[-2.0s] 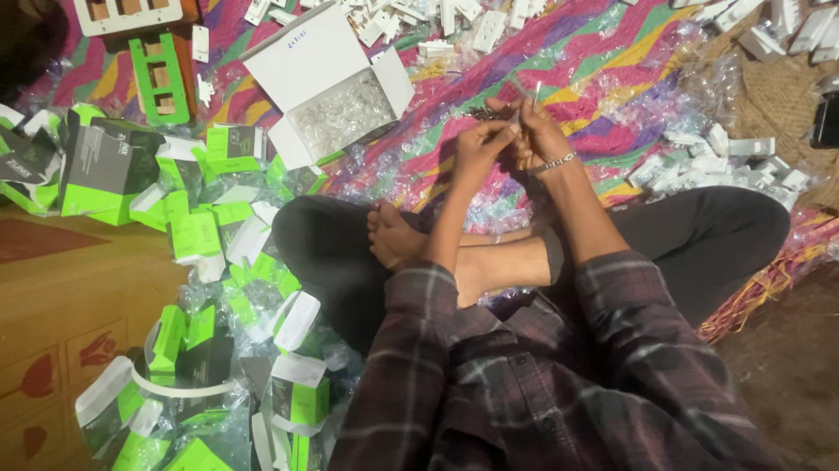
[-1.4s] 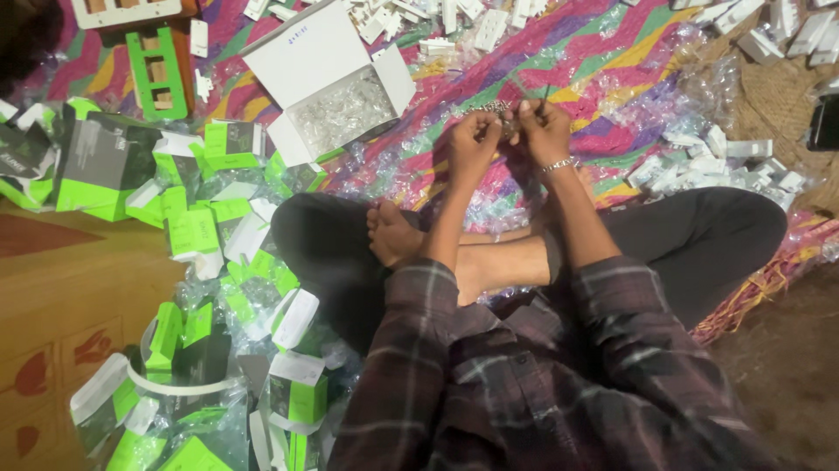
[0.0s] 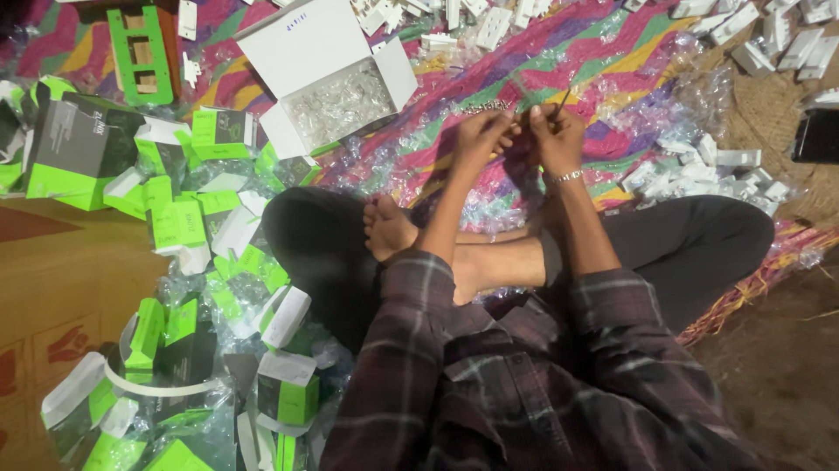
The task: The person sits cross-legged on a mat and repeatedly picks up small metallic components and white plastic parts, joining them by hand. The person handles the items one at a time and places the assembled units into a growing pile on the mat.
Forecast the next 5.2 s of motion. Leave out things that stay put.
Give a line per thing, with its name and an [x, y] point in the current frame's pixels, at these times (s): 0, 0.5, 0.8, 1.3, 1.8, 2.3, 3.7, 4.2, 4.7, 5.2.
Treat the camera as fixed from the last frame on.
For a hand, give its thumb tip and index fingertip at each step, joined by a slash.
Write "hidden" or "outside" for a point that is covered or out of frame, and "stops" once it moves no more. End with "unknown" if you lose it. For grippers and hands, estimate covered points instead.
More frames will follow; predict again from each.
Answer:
small screwdriver: [561, 105] [576, 103] [551, 124] [516, 153] [515, 156] [550, 141] [529, 148] [536, 154] [533, 151] [543, 139]
small metal terminal: hidden hidden hidden hidden [349, 83] [519, 145] [517, 136] [527, 150] [514, 143] [516, 141]
left hand: [511, 109]/[515, 106] [505, 100]/[511, 111] [492, 97]/[489, 86] [378, 80]/[364, 68] [357, 66]/[353, 67] [524, 147]/[521, 128] [524, 127]/[528, 126] [525, 147]/[531, 138] [526, 138]/[520, 122] [526, 138]/[532, 129]
right hand: [530, 101]/[524, 109] [545, 88]/[539, 99] [513, 184]/[518, 178] [509, 160]/[515, 147] [502, 162]/[507, 148] [526, 146]/[525, 147] [531, 150]/[532, 144] [534, 144]/[535, 141] [516, 151]/[512, 141] [520, 147]/[519, 132]

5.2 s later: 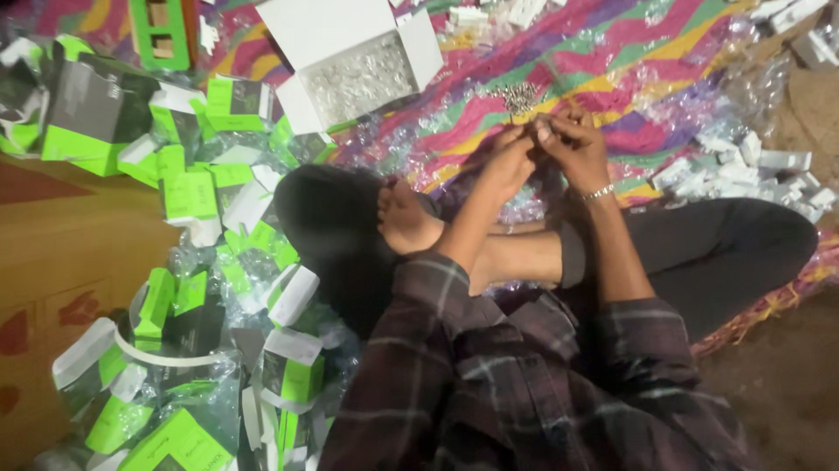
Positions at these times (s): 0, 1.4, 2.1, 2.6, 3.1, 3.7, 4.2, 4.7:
small screwdriver: [561, 126] [596, 121] [518, 150] [536, 134] [567, 126] [544, 130] [542, 140] [605, 113]
small metal terminal: hidden hidden hidden [376, 61] [541, 128] [533, 119] [532, 125] [560, 147]
left hand: [543, 124]/[550, 114] [526, 103]/[522, 71] [383, 62]/[381, 60] [379, 54]/[379, 43] [545, 129]/[549, 130] [536, 113]/[544, 115] [536, 121]/[540, 115] [555, 154]/[560, 143]
right hand: [536, 134]/[536, 117] [581, 111]/[573, 122] [516, 171]/[508, 148] [525, 144]/[523, 136] [544, 128]/[544, 132] [548, 139]/[547, 129] [545, 143]/[543, 137] [594, 100]/[583, 98]

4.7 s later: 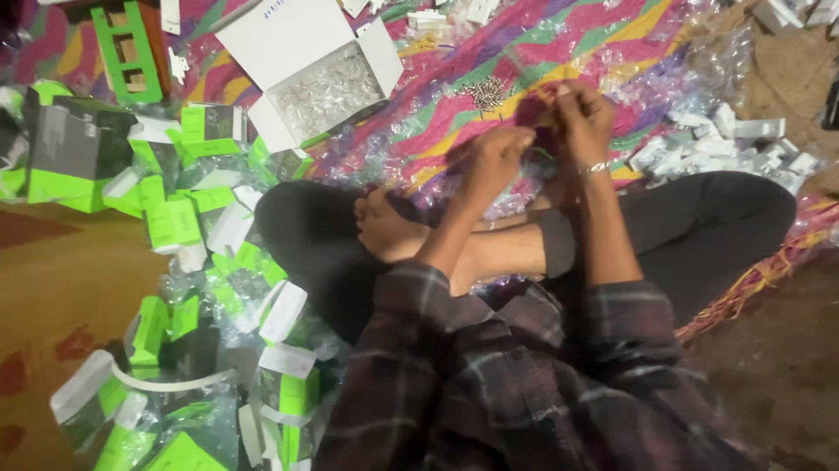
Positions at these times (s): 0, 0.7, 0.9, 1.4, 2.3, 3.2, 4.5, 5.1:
small screwdriver: [572, 94] [546, 105] [545, 104] [546, 106] [562, 91] [528, 107] [523, 104] [543, 102]
small metal terminal: [531, 133] [515, 119] [515, 118] [522, 121] hidden hidden hidden hidden
small metal terminal: hidden hidden hidden hidden hidden hidden [437, 91] [510, 112]
left hand: [526, 141]/[530, 130] [520, 114]/[523, 114] [517, 112]/[526, 119] [526, 122]/[526, 131] [489, 88]/[485, 107] [512, 112]/[517, 121] [436, 81]/[433, 69] [513, 111]/[520, 104]
right hand: [559, 82]/[548, 82] [535, 104]/[525, 104] [523, 114]/[516, 117] [524, 107]/[518, 119] [544, 85]/[533, 94] [507, 103]/[515, 108] [499, 106]/[492, 98] [515, 99]/[519, 110]

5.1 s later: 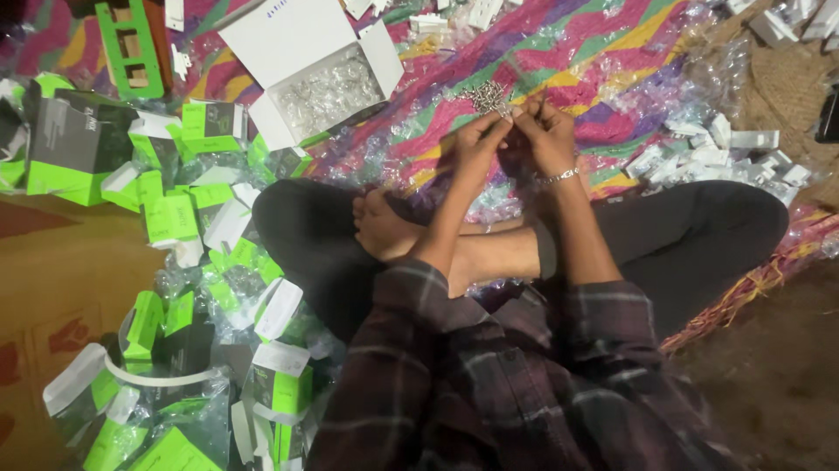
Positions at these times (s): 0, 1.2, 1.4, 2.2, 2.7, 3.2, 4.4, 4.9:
small screwdriver: [541, 107] [567, 86] [536, 105] [537, 103] [554, 101] [571, 100] [514, 117] [509, 118]
small metal terminal: [509, 116] [528, 151] [512, 108] [511, 110] hidden hidden hidden hidden
left hand: [512, 115]/[519, 109] [518, 146]/[529, 137] [508, 119]/[505, 99] [515, 110]/[520, 108] [544, 151]/[542, 150] [493, 89]/[480, 115] [358, 67]/[355, 46] [348, 61]/[343, 59]
right hand: [514, 104]/[517, 115] [555, 80]/[544, 84] [523, 99]/[517, 93] [511, 103]/[505, 108] [561, 74]/[549, 90] [560, 83]/[548, 98] [497, 128]/[493, 107] [493, 120]/[495, 111]

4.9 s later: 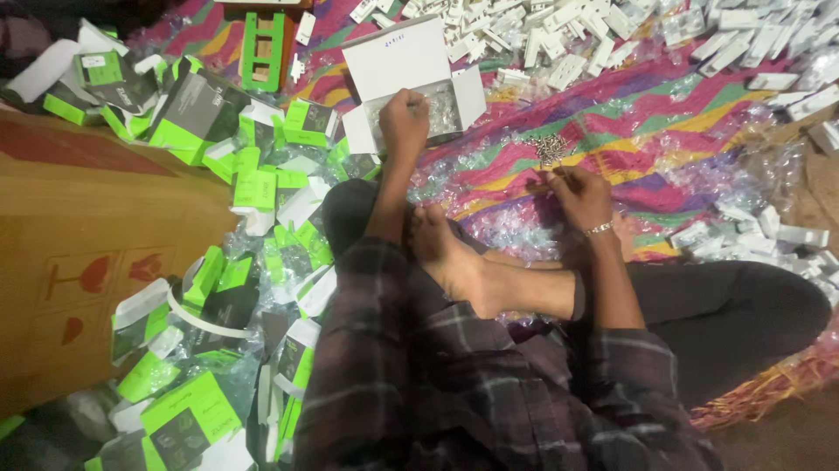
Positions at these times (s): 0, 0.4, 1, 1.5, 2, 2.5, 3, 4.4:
small screwdriver: [565, 174] [574, 171] [582, 175] [589, 171] [565, 178] [566, 180] [565, 181] hidden
small metal terminal: [414, 107] [544, 173] [557, 169] [565, 171] [554, 165] [557, 168] [558, 169] hidden
left hand: [433, 96]/[429, 94] [546, 176]/[555, 157] [561, 163]/[563, 167] [571, 173]/[573, 169] [558, 156]/[562, 155] [564, 159]/[567, 160] [564, 162]/[568, 162] [573, 238]/[577, 232]
right hand: [549, 173]/[553, 166] [552, 174]/[551, 175] [561, 172]/[560, 176] [570, 163]/[569, 176] [570, 179]/[567, 172] [571, 182]/[568, 178] [569, 181]/[567, 177] [641, 150]/[625, 161]

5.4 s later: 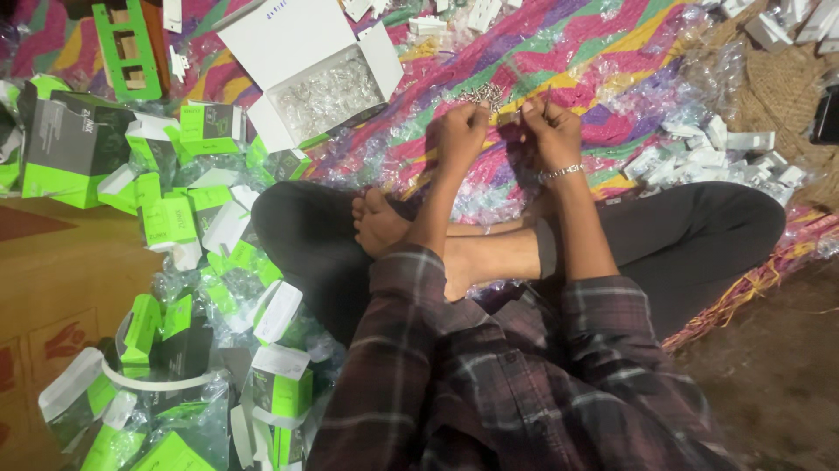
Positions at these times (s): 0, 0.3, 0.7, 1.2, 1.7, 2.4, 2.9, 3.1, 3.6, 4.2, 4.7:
small screwdriver: [545, 103] [542, 104] [526, 111] [515, 116] [519, 108] [541, 102] [535, 107] [534, 108] [545, 106] [544, 106] [511, 123]
small metal terminal: hidden hidden hidden hidden [341, 85] [498, 122] [507, 116] [509, 117] [516, 121] [517, 120] [500, 112]
left hand: [490, 98]/[486, 116] [500, 101]/[501, 116] [514, 111]/[519, 134] [365, 47]/[357, 42] [357, 65]/[347, 64] [489, 112]/[497, 109] [511, 111]/[516, 110] [514, 111]/[517, 111] [521, 117]/[524, 115] [522, 119]/[527, 112] [503, 101]/[510, 100]
right hand: [524, 97]/[521, 113] [514, 104]/[513, 103] [503, 109]/[504, 117] [493, 117]/[491, 113] [500, 111]/[491, 119] [509, 102]/[508, 107] [510, 110]/[511, 113] [510, 108]/[513, 117] [522, 108]/[523, 116] [520, 112]/[518, 115] [512, 126]/[510, 122]

